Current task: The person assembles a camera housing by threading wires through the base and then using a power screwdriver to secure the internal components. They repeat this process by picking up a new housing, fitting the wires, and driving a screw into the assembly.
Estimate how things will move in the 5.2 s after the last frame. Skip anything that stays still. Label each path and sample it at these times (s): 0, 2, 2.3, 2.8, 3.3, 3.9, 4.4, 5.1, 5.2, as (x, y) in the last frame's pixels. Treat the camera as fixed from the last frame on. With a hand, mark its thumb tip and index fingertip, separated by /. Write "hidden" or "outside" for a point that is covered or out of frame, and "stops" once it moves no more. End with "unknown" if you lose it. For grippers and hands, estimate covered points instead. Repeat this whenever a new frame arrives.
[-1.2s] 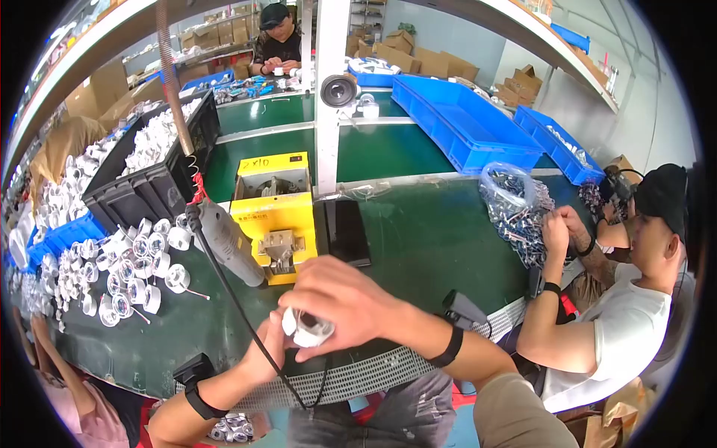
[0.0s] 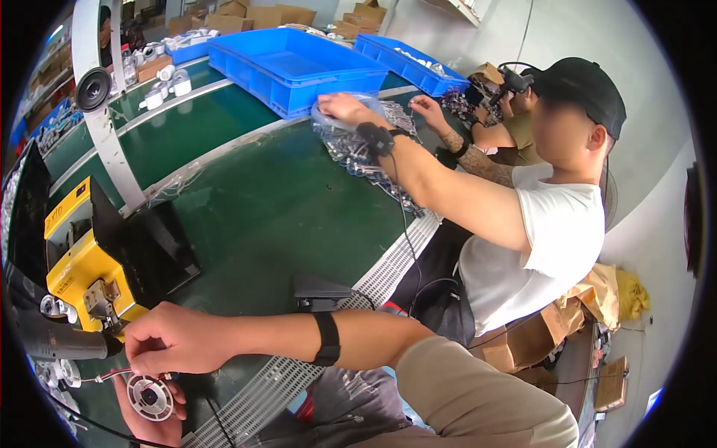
grey electric screwdriver: (54, 339) (54, 339) (54, 339) (54, 339) (54, 339) (54, 339) (49, 266) (61, 224) (65, 227)
white round camera housing: (150, 396) (162, 372) (151, 364) (142, 367) (151, 370) (170, 361) (175, 348) (172, 344) (169, 344)
small circuit board with wires: (125, 371) (188, 355) (164, 340) (159, 363) (160, 367) (168, 358) (174, 347) (172, 344) (169, 344)
left hand: (115, 363)/(146, 358) (118, 348)/(161, 340) (116, 355)/(136, 326) (117, 363)/(124, 325) (132, 368)/(134, 324) (170, 360)/(159, 324) (167, 346)/(172, 326) (163, 344)/(166, 326) (159, 344)/(162, 326)
right hand: (139, 368)/(145, 364) (178, 362)/(178, 358) (160, 357)/(145, 340) (159, 363)/(149, 359) (165, 364)/(153, 352) (158, 338)/(152, 328) (73, 291)/(72, 229) (57, 254)/(65, 214) (60, 261)/(67, 221)

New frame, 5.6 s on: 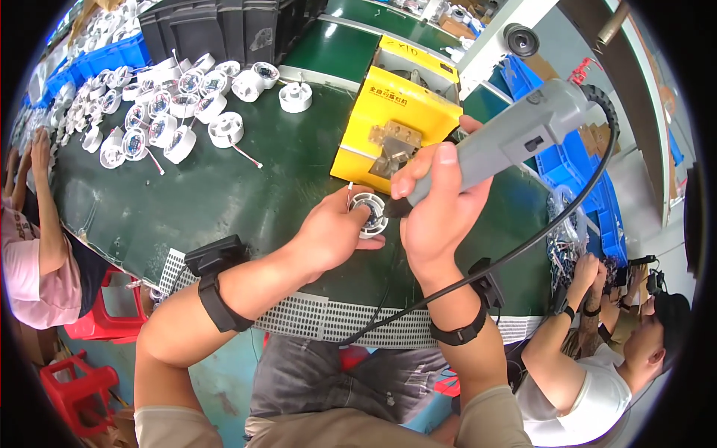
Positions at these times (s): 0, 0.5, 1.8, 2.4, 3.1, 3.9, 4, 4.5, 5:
grey electric screwdriver: (501, 143) (484, 142) (424, 138) (398, 133) (374, 103) stops
white round camera housing: (366, 215) (367, 216) (258, 137) hidden hidden hidden hidden hidden hidden
white round camera housing: hidden hidden hidden (555, 222) (495, 226) (379, 232) (379, 227) (385, 231) (385, 234)
small circuit board with wires: hidden hidden hidden hidden hidden (416, 229) (406, 219) (391, 252) (386, 250)
left hand: (370, 206)/(376, 200) (369, 206)/(376, 201) (291, 182)/(296, 141) (280, 126)/(276, 100) (261, 117)/(258, 104) (378, 206)/(394, 207) (380, 208)/(392, 200) (365, 191)/(385, 215) (371, 199)/(388, 216)
right hand: (448, 143)/(460, 120) (430, 145)/(444, 123) (382, 161)/(410, 136) (365, 170)/(399, 137) (506, 167)/(539, 173) (376, 259)/(402, 179) (405, 232)/(407, 195) (393, 252)/(393, 256) (387, 256)/(391, 257)

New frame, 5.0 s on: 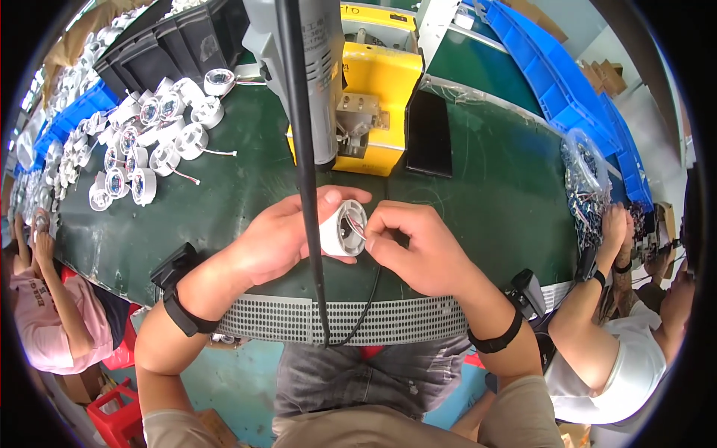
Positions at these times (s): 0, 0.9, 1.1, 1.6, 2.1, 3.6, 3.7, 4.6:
grey electric screwdriver: (305, 76) (305, 76) (305, 76) (305, 76) (305, 76) (463, 21) (456, 16) (456, 79)
white round camera housing: (344, 227) (347, 220) (350, 226) (354, 225) (345, 228) hidden hidden (330, 205)
small circuit board with wires: (369, 237) (378, 223) (367, 224) (361, 218) (354, 221) hidden hidden (345, 201)
left hand: (334, 186)/(366, 199) (331, 198)/(361, 180) (337, 215)/(372, 176) (340, 217)/(369, 166) (357, 222)/(369, 187) unknown
right hand: (371, 245)/(377, 245) (386, 221)/(373, 208) (373, 231)/(368, 212) (364, 228)/(375, 200) (377, 188)/(384, 167) (404, 15)/(412, 2) (402, 14)/(409, 2) (400, 82)/(397, 60)

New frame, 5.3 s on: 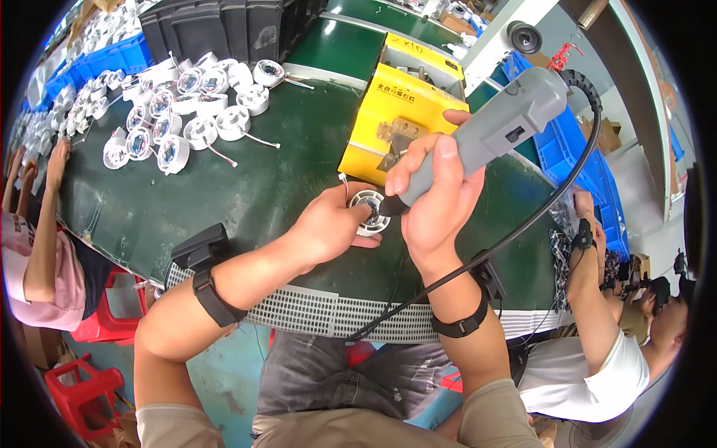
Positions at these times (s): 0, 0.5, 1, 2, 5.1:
grey electric screwdriver: (487, 136) (485, 134) (484, 134) (483, 137) (370, 131)
right hand: (446, 136)/(444, 112) (438, 140)/(440, 111) (435, 141)/(440, 112) (435, 144)/(438, 114) (333, 145)/(390, 107)

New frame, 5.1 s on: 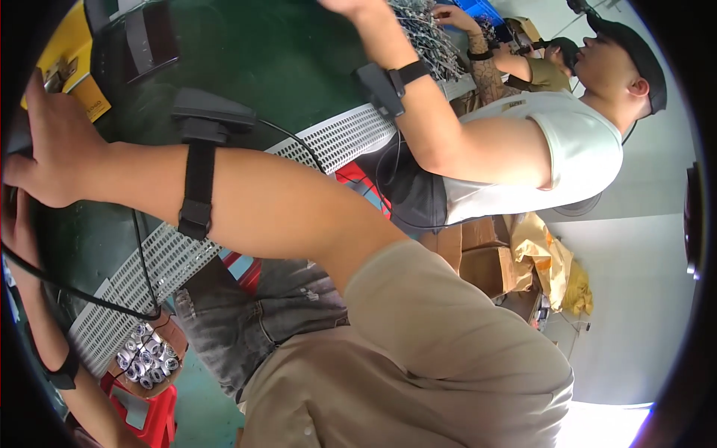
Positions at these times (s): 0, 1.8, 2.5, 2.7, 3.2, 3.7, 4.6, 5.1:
white round camera housing: hidden (66, 208) (77, 186) (85, 185) (64, 181) (64, 181) (95, 175) (99, 183)
small circuit board with wires: hidden (85, 188) (91, 168) (93, 162) (99, 144) (85, 174) (94, 174) (101, 181)

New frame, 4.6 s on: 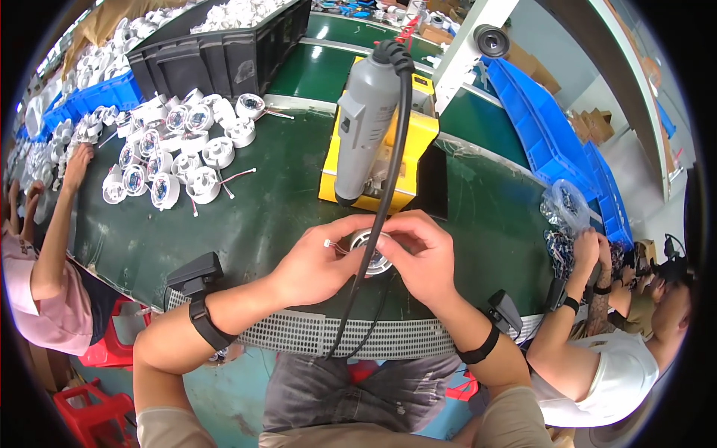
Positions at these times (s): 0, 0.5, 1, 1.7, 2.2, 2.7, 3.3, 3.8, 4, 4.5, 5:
grey electric screwdriver: (365, 127) (371, 126) (482, 108) (482, 143) (471, 167) (472, 172) (473, 176) (466, 170) (458, 163) (440, 175) (318, 137)
white round camera housing: (371, 252) (359, 252) (362, 245) (354, 235) (353, 234) (351, 235) (350, 235) (351, 235) (352, 234) (348, 235) hidden
small circuit board with wires: (371, 251) (361, 252) (364, 244) (355, 235) (354, 232) (351, 232) (352, 232) (353, 232) (353, 233) (349, 234) hidden
left hand: (369, 251)/(381, 224) (362, 250)/(371, 233) (361, 242)/(367, 229) (353, 230)/(359, 219) (351, 226)/(357, 217) (350, 224)/(360, 221) (349, 222)/(360, 221) (350, 224)/(360, 222) (351, 223)/(360, 221) (351, 225)/(359, 221) (245, 181)/(243, 146)
right hand: (380, 242)/(382, 228) (331, 176)/(364, 123) (449, 97)/(460, 77) (440, 140)/(446, 114) (422, 179)/(428, 134) (432, 188)/(427, 136) (431, 199)/(426, 138) (419, 194)/(417, 141) (407, 192)/(404, 140) (387, 212)/(394, 157) (319, 187)/(363, 134)

